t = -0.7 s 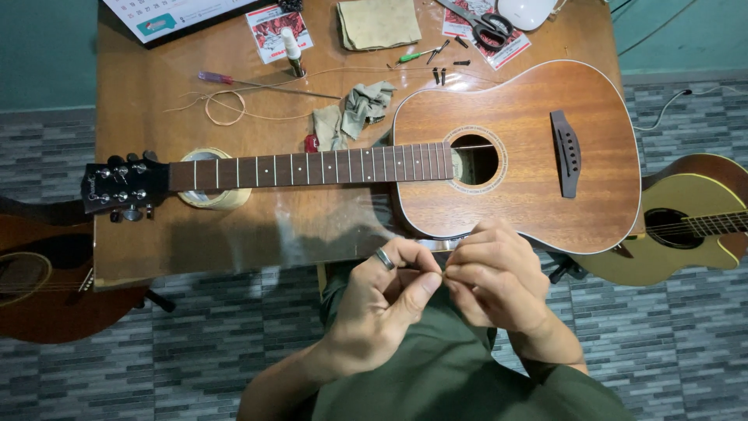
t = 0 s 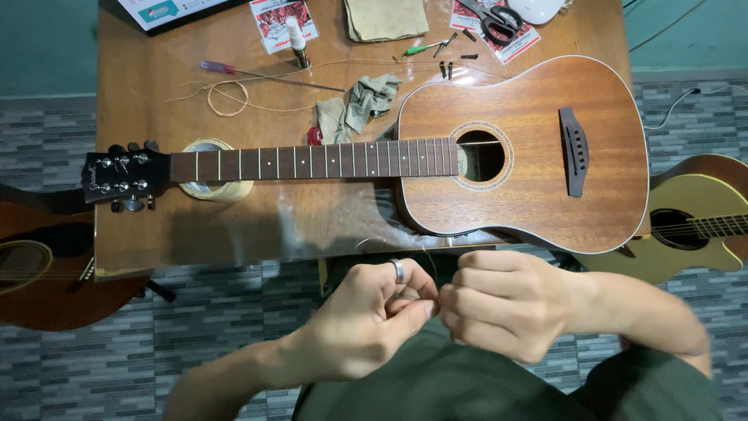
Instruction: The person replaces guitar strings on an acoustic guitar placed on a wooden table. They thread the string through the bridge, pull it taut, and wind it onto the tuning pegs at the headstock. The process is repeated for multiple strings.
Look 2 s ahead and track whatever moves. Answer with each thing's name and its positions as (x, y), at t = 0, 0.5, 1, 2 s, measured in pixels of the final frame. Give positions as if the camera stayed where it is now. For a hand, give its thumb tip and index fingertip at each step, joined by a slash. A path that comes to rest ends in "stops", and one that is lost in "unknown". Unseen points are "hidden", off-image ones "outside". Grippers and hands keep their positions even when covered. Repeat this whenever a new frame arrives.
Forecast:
thin metal guitar string: (436, 288) (435, 287) (442, 295) (442, 303)
left hand: (432, 303)/(427, 314) (430, 289)/(428, 289) (435, 295)/(434, 299) (435, 304)/(433, 304)
right hand: (439, 315)/(454, 314) (444, 303)/(442, 282) (444, 300)/(447, 298) (443, 303)/(451, 301)

